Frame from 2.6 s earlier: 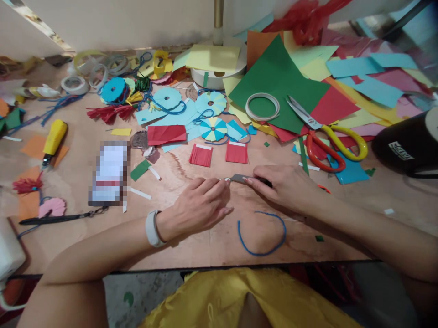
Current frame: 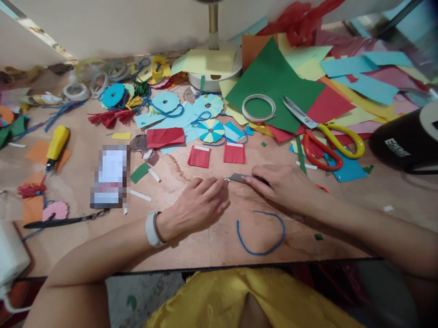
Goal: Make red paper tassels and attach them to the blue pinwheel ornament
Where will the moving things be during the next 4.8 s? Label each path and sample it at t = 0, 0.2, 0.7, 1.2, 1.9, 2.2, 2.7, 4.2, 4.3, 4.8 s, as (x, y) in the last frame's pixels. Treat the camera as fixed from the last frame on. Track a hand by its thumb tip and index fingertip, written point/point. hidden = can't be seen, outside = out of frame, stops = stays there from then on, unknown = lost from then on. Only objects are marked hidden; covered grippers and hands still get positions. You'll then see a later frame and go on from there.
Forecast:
black and orange utility knife: (261, 180) (261, 180) (261, 180) (260, 181) (264, 178) (262, 180) (261, 181) (251, 192) stops
small green paper strip: hidden hidden hidden hidden (229, 179) (228, 179) hidden (221, 185) (224, 191) (223, 191)
left hand: (227, 201)/(229, 186) (227, 201)/(228, 187) (227, 200)/(230, 184) (226, 200)/(230, 183) (226, 199)/(229, 185) (226, 199)/(229, 185) (225, 200)/(229, 185) (226, 196)/(226, 202) stops
right hand: (247, 179)/(253, 179) (247, 179)/(253, 179) (247, 178)/(254, 179) (247, 179)/(254, 179) (248, 177)/(258, 179) (248, 179)/(255, 180) (247, 179)/(254, 179) (248, 195)/(258, 196) stops

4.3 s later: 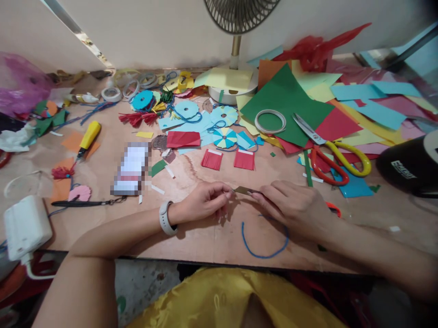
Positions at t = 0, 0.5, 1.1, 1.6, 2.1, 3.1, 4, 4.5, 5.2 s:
black and orange utility knife: (259, 194) (259, 194) (257, 198) (268, 179) (288, 172) (294, 173) (286, 164) (279, 169) (277, 170)
small green paper strip: (233, 190) (233, 191) (230, 189) (239, 178) (244, 161) (243, 166) (222, 87) hidden hidden
white tape backing strip: hidden hidden (230, 199) (231, 196) (237, 209) (243, 206) stops
left hand: (235, 195)/(234, 201) (233, 199)/(233, 201) (229, 202)/(229, 206) (227, 204)/(231, 207) (237, 221)/(240, 222) (237, 168)/(233, 172) (218, 89)/(218, 91) (224, 100)/(225, 106) (224, 100)/(226, 104)
right hand: (256, 197)/(265, 200) (256, 197)/(265, 201) (253, 202)/(264, 205) (264, 183)/(270, 183) (273, 169)/(275, 166) (274, 170)/(272, 174) (267, 163)/(272, 174) (263, 168)/(270, 177) (261, 170)/(270, 178)

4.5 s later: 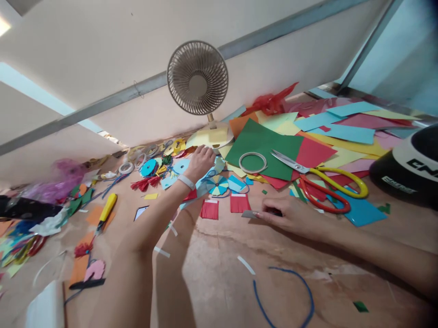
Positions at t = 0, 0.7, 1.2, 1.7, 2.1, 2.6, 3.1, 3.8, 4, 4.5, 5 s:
black and orange utility knife: (272, 211) (272, 213) (272, 213) (271, 212) (273, 212) (287, 207) (293, 195) (293, 195) (293, 195) (303, 208) (278, 203)
red fringed paper piece: (240, 204) (240, 204) (240, 204) (240, 204) (240, 204) (240, 204) (239, 208) (236, 219) (239, 213) (241, 211) (232, 225)
white tape backing strip: (238, 195) (238, 195) (238, 195) (238, 195) (238, 195) (238, 195) (242, 200) (238, 210) (241, 206) (243, 206) (237, 221)
left hand: (211, 156)/(214, 158) (212, 154)/(215, 155) (214, 155)/(215, 157) (214, 155)/(216, 156) (219, 153)/(220, 135) (215, 211)/(219, 200) (193, 197)/(191, 184) (232, 229)/(234, 222) (243, 237)/(246, 225) (240, 228)/(244, 223) (231, 244)/(237, 235)
right hand: (257, 213)/(269, 220) (257, 214)/(270, 220) (257, 214)/(271, 221) (257, 213)/(271, 220) (258, 212)/(272, 220) (272, 192)/(280, 192) (241, 206)/(251, 202) (248, 210)/(251, 208) (282, 194)/(290, 192) (290, 208)/(285, 199) (268, 212)/(263, 208)

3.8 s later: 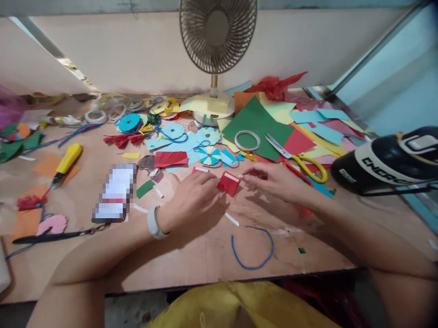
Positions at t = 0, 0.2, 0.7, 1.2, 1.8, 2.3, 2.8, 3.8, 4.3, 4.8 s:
black and orange utility knife: (293, 171) (293, 171) (281, 185) (265, 178) (248, 175) stops
red fringed paper piece: (229, 184) (229, 181) (229, 181) (222, 190) stops
white tape backing strip: (231, 177) (232, 175) (232, 176) (227, 188) stops
left hand: (223, 193)/(223, 188) (228, 202)/(233, 193) (226, 196)/(228, 192) (217, 206)/(223, 200) (232, 223)/(228, 195) (232, 221)/(227, 194) stops
right hand: (242, 177)/(241, 178) (270, 169)/(275, 170) (269, 183)/(266, 176) (253, 184)/(248, 181) (234, 176)/(238, 176) stops

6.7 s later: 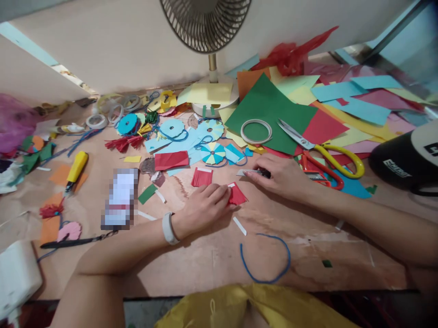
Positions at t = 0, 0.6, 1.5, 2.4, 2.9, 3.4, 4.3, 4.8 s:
black and orange utility knife: (264, 172) (259, 179) stops
left hand: (237, 208)/(231, 192) (243, 232)/(235, 199) stops
right hand: (248, 173)/(253, 172) (244, 180)/(251, 179) stops

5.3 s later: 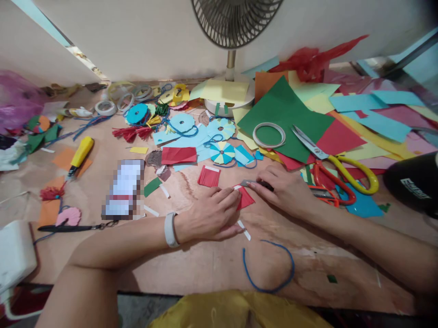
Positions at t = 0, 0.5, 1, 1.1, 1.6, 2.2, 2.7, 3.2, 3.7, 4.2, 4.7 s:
black and orange utility knife: (265, 185) (269, 195) (269, 202) (269, 202) (268, 203) (268, 204) (279, 181) (312, 171) (310, 193) (293, 195) (298, 186)
red fringed paper piece: (245, 198) (242, 200) (243, 203) (242, 203) (242, 203) (240, 204) (248, 186) (261, 171) (254, 200) (247, 207) (247, 216)
white tape backing strip: (237, 188) hidden hidden hidden hidden hidden (239, 204) (239, 195) hidden hidden hidden
left hand: (246, 233)/(241, 200) (245, 201)/(242, 213) (245, 202)/(240, 215) (245, 202)/(240, 214) (245, 205)/(242, 214) (241, 207)/(237, 215) (241, 217)/(238, 221) (247, 209)/(249, 210) (222, 185)/(224, 168) (244, 204)/(242, 199) (243, 210)/(242, 212)
right hand: (251, 184)/(258, 183) (257, 198)/(262, 196) (256, 203)/(263, 200) (255, 203)/(263, 200) (255, 203)/(264, 201) (255, 205)/(263, 205) (266, 181)/(273, 177) (287, 169)/(299, 164) (279, 190)/(284, 187) (272, 194)/(275, 192) (271, 188)/(276, 187)

